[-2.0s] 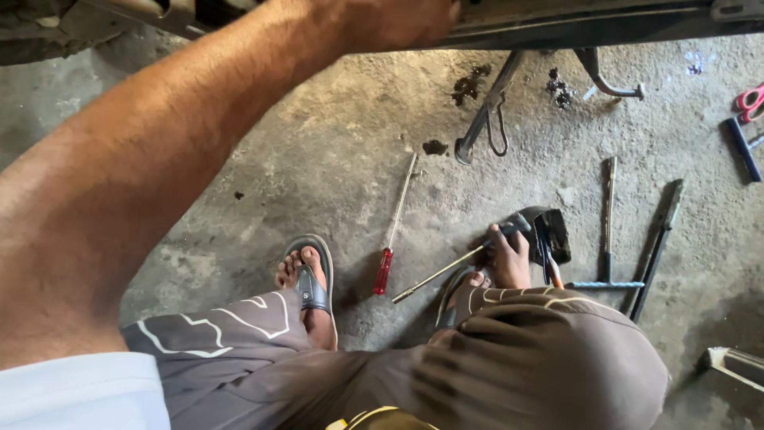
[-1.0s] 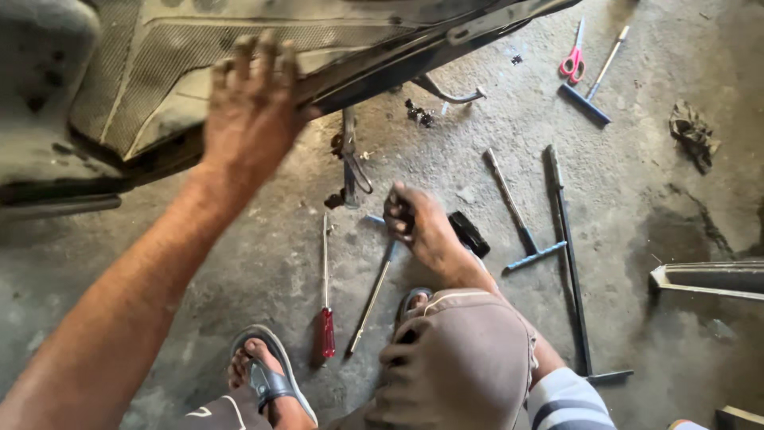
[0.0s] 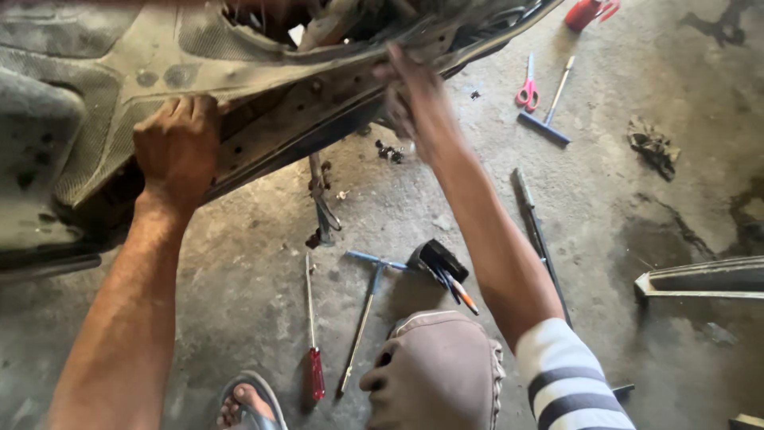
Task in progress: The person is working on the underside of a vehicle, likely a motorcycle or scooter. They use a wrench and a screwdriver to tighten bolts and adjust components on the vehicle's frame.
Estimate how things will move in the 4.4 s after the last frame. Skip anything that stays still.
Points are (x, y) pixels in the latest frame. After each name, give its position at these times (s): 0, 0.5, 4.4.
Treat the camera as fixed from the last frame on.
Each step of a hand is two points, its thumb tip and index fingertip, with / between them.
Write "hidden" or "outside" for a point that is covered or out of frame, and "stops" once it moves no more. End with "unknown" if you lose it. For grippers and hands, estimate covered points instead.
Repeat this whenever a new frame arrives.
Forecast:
textured scooter floorboard panel: (185, 66) (169, 65) hidden
left hand: (217, 111)/(206, 121) (231, 118)/(205, 122) (194, 160)/(169, 131)
right hand: (399, 54)/(383, 87) (373, 49)/(375, 69) (197, 126)/(184, 122)

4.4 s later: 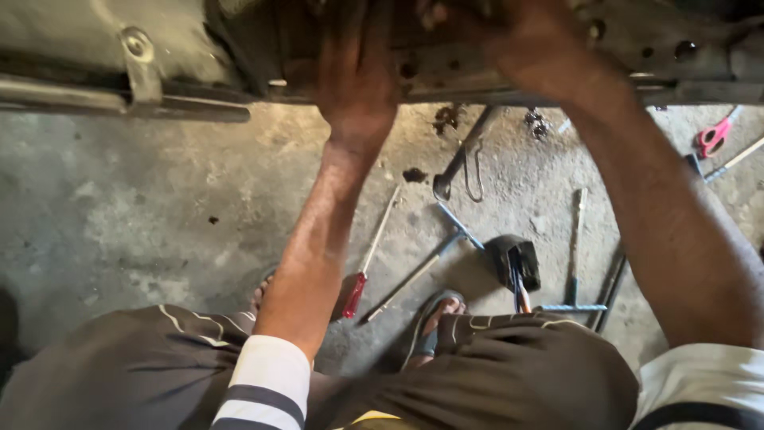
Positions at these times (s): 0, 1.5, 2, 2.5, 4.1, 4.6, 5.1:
T-handle socket wrench with blue grip: (430, 263) (430, 263) (430, 263) (430, 263) (445, 53) (444, 59) (443, 66)
textured scooter floorboard panel: hidden (584, 7) (584, 13) (572, 48) hidden (393, 34) (358, 18)
left hand: (379, 49)/outside (352, 11)/outside (348, 12)/outside (352, 13)/outside (375, 45)/(386, 25) (393, 49)/(382, 36) (384, 41)/(378, 44)
right hand: (436, 27)/(427, 11) (434, 54)/(425, 48) (428, 57)/(428, 56) (455, 245)/(456, 251) (661, 40)/(718, 7) unknown

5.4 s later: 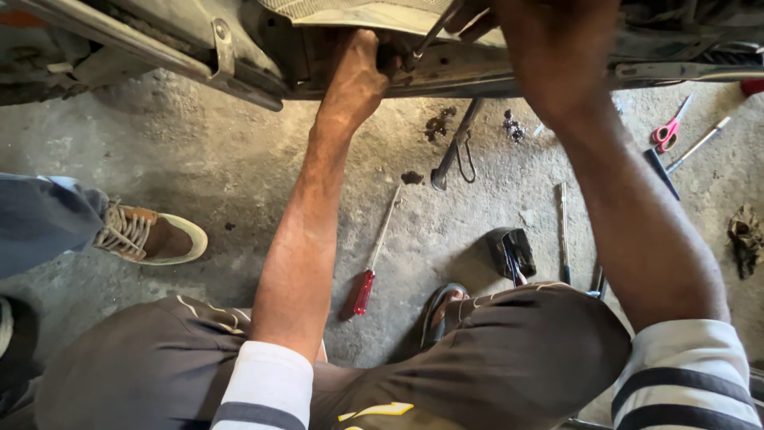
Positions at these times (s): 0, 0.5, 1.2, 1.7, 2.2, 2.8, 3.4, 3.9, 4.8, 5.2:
T-handle socket wrench with blue grip: (442, 23) (437, 13) outside outside outside outside outside outside outside outside
textured scooter floorboard panel: (376, 12) (377, 7) outside outside outside stops
small metal bolt: (408, 63) (406, 68) (414, 56) (404, 64) (404, 53) (403, 52) (409, 49) (416, 49) (413, 37) (406, 49)
left hand: (378, 68)/(378, 55) (385, 62)/(376, 51) (390, 68)/(388, 57) (391, 63)/(378, 56) (373, 99)/(351, 83) (368, 96)/(332, 77) (378, 99)/(334, 86) (367, 103)/(333, 87) (379, 104)/(336, 91) (378, 102)/(337, 93)

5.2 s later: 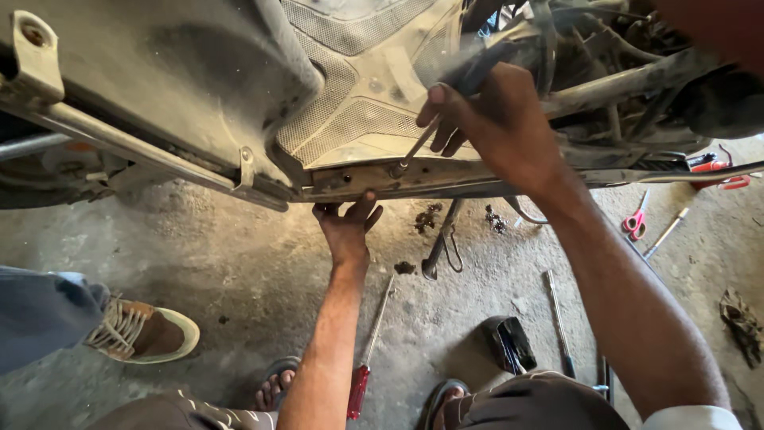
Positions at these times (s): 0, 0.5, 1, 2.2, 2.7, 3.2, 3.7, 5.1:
T-handle socket wrench with blue grip: (460, 93) (479, 101) (492, 94) (424, 220) (428, 191) (427, 202) (436, 201) (443, 280)
textured scooter floorboard panel: (376, 84) (376, 84) (384, 86) (411, 94) (409, 82) (399, 96) (400, 104) (400, 138)
left hand: (371, 197)/(334, 189) (358, 194)/(327, 194) (380, 193)/(386, 170) (374, 158)/(370, 161) (378, 161)/(373, 151) (374, 173)/(369, 156) (373, 169)/(363, 156) (339, 296)/(335, 302)
right hand: (433, 88)/(430, 97) (467, 87)/(464, 100) (482, 87)/(478, 97) (416, 197)/(421, 205) (398, 203)/(416, 190) (395, 211)/(420, 193) (416, 203)/(420, 199) (418, 235)/(420, 246)

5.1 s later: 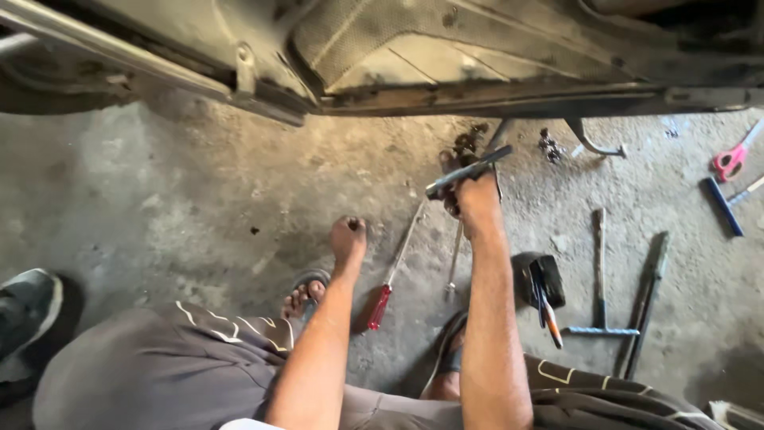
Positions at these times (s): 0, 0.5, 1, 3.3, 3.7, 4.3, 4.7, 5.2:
T-handle socket wrench with blue grip: (462, 215) (466, 275) (484, 253) stops
left hand: (361, 222)/(357, 227) (409, 232)/(396, 221) (415, 220)/(415, 213) (324, 80)/(332, 86) (323, 80)/(331, 84) (333, 77)/(337, 82) stops
right hand: (446, 163)/(447, 176) (460, 248)/(465, 253) (474, 229)/(488, 238) (337, 94)/(342, 89) (340, 93)/(345, 87) (348, 95)/(350, 84) (348, 99)/(343, 90) (344, 95)/(354, 86)

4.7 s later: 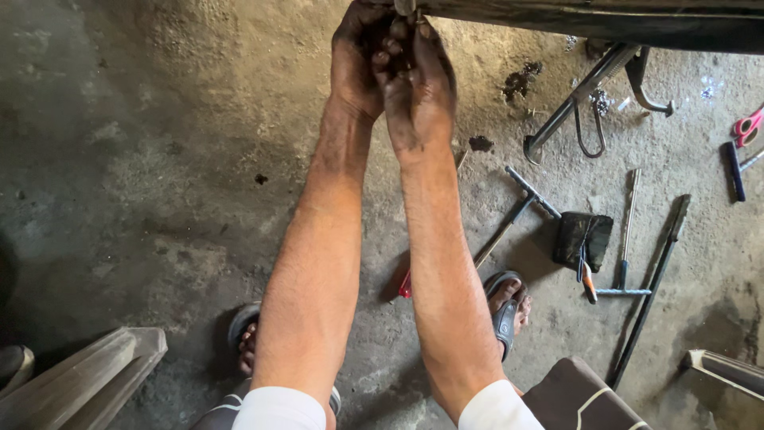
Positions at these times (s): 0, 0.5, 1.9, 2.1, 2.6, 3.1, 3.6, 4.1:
left hand: (376, 12)/(384, 14) (374, 9)/(388, 11) (377, 16)/(385, 21) (377, 15)/(384, 24) (378, 18)/(382, 16) (378, 15)/(389, 28) (378, 12)/(395, 12) (371, 26)/(381, 24)
right hand: (424, 43)/(408, 29) (411, 36)/(421, 24) (417, 27)/(415, 26) (417, 27)/(410, 22) (425, 29)/(407, 26) (413, 32)/(413, 24) (425, 24)/(404, 28) (408, 49)/(392, 44)

